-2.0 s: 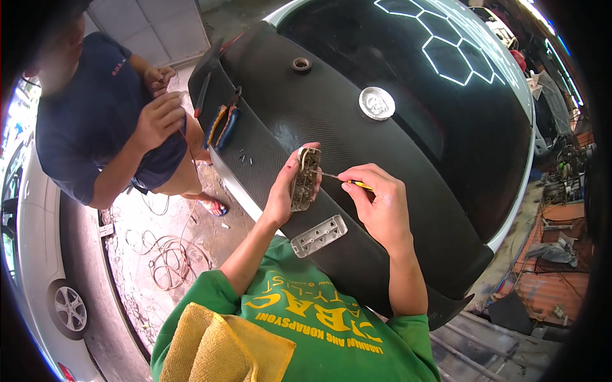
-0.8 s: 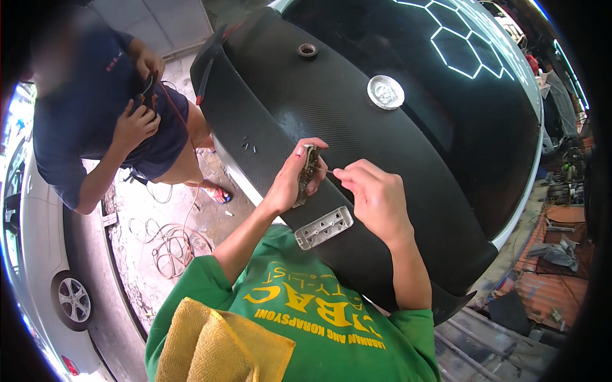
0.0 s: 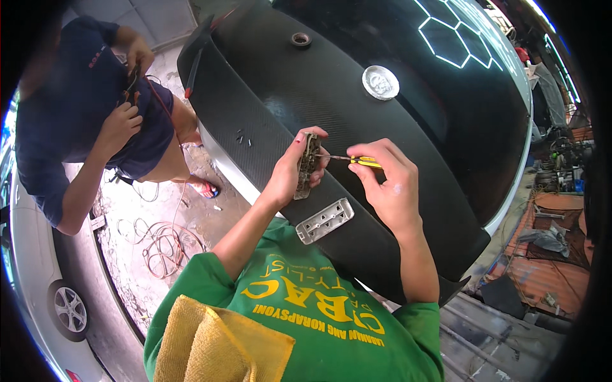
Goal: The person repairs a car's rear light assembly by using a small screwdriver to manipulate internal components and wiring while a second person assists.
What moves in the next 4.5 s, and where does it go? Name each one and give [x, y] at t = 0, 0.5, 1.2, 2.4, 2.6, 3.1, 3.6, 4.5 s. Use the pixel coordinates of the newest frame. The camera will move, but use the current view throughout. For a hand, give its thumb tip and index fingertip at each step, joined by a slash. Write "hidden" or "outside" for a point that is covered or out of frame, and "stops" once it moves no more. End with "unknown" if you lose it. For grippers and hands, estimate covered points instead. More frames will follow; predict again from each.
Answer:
yellow and black screwdriver: [352, 159] [341, 159] [349, 162] [328, 162] [332, 160] [333, 159] [333, 158] [343, 154]
rectangular electrical housing with metal contacts: [307, 166] [304, 168] [306, 169] [288, 165] stops
left hand: [300, 132]/[324, 136] [297, 134]/[320, 137] [295, 136]/[318, 138] [281, 129]/[301, 132] [283, 130]/[304, 134] unknown
right hand: [355, 163]/[353, 152] [354, 161]/[353, 158] [354, 166]/[355, 162] [340, 172]/[332, 164] [345, 167]/[337, 161] [341, 164]/[340, 159] [340, 158]/[344, 158] [344, 157]/[343, 150]

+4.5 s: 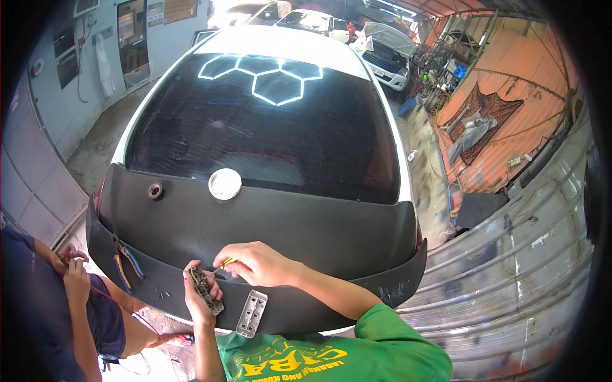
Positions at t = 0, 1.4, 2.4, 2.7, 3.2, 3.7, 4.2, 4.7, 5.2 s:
right hand: [225, 265]/[221, 261] [221, 265]/[222, 259] [229, 261]/[221, 255] [228, 267]/[216, 262] [225, 260]/[221, 257] [228, 263]/[223, 258] [230, 263]/[228, 253] [234, 259]/[221, 253] [235, 258]/[226, 258]

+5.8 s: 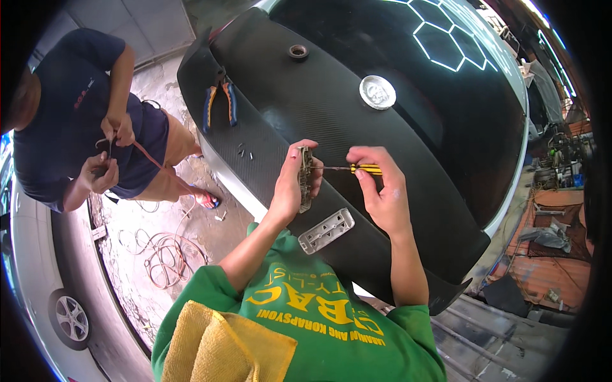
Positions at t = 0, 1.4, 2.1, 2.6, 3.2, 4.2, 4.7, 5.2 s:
yellow and black screwdriver: [352, 168] hidden hidden hidden hidden [301, 167] [313, 162] [313, 154]
rectangular electrical housing with metal contacts: [305, 179] [284, 189] [282, 193] [279, 196] [293, 188] stops
left hand: [293, 147]/[313, 144] [296, 193]/[292, 173] [282, 182]/[283, 174] [275, 176]/[276, 172] [289, 179]/[292, 170] [303, 175]/[299, 166] [300, 176]/[295, 169] [298, 174]/[289, 166]
right hand: [361, 166]/[354, 148] [307, 186]/[296, 178] [294, 178]/[284, 161] [282, 170]/[286, 156] [295, 171]/[294, 156] [307, 159]/[298, 155] [314, 150]/[306, 133] [317, 154]/[309, 149]

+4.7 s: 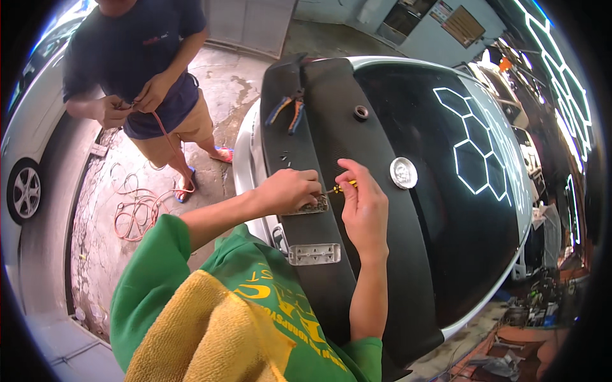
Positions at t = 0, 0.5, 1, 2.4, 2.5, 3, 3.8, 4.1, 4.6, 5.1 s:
yellow and black screwdriver: [338, 188] [333, 191] [362, 201] [350, 199] [333, 186] [365, 191] [365, 130] [326, 119] [318, 127] [310, 135]
left hand: [313, 203]/[312, 196] [313, 200]/[310, 191] [221, 150]/[227, 147] [284, 151]/[276, 131] [273, 161]/[266, 141] [248, 172]/[245, 150] [233, 147]/[250, 137] [247, 147]/[264, 144] [234, 119]/[253, 115] [236, 105]/[250, 94]
right hand: [344, 180]/[345, 165] [337, 193]/[333, 186] [349, 199]/[351, 191] [340, 202]/[338, 190] [329, 193]/[322, 177] [332, 170]/[329, 165] [368, 137]/[378, 129] [324, 129]/[335, 120] [321, 135]/[326, 131] [311, 135]/[316, 135]

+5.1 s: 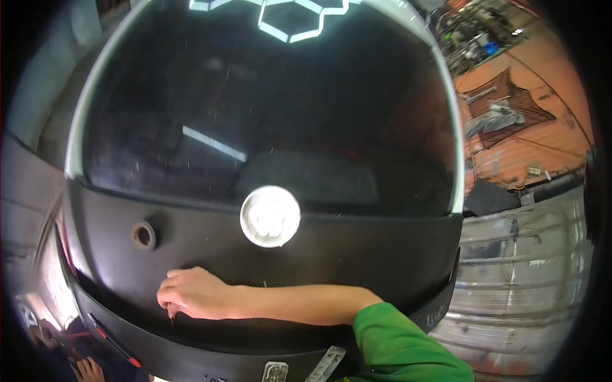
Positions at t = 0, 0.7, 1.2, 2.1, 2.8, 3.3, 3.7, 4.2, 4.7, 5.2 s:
yellow and black screwdriver: [172, 316] [174, 295] [171, 296] [165, 297] [169, 298] [169, 279] [169, 273] [169, 274] [170, 271] [175, 269]
left hand: [129, 357]/[115, 343] [163, 326]/[150, 316] outside/[149, 379] [153, 311]/[145, 307] [161, 315]/[147, 310] [159, 313]/[146, 311] [158, 307]/[153, 302] [154, 305]/[154, 301] [154, 302]/[153, 299] [178, 326]/[177, 319]
right hand: [172, 313]/[172, 306] [176, 290]/[176, 282] [173, 287]/[173, 283] [168, 287]/[166, 288] [168, 289]/[167, 287] [173, 270]/[172, 268] [172, 269]/[172, 264] [174, 268]/[175, 263] [175, 266]/[177, 262] [178, 263]/[179, 260]

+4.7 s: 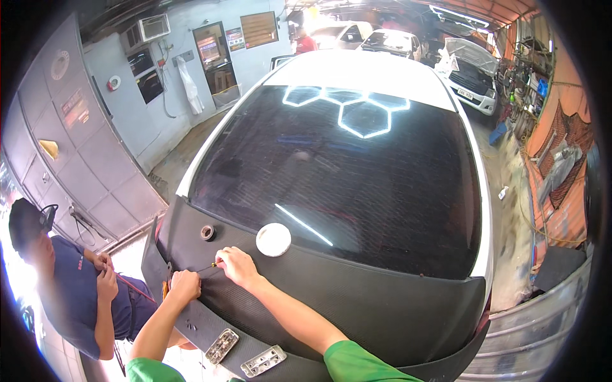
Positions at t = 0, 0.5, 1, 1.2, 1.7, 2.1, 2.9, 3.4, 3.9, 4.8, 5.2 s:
yellow and black screwdriver: [214, 265] [217, 264] [220, 259] [221, 261] [228, 260] [234, 254] [223, 321] [220, 320] [220, 322] [216, 327] [215, 329]
left hand: [195, 286]/[196, 286] [198, 291]/[200, 288] [177, 319]/[177, 314] [166, 326]/[165, 320] [190, 321]/[186, 316] [197, 327]/[193, 322] [240, 342]/[232, 330] stops
right hand: [219, 263]/[221, 261] [221, 262]/[222, 260] [223, 259]/[224, 255] [226, 258]/[227, 255] [234, 257]/[236, 254] [239, 253]/[240, 250] [226, 317]/[219, 308] [223, 316]/[215, 309] [224, 319]/[215, 311] [222, 330]/[207, 329] [214, 329]/[210, 320]

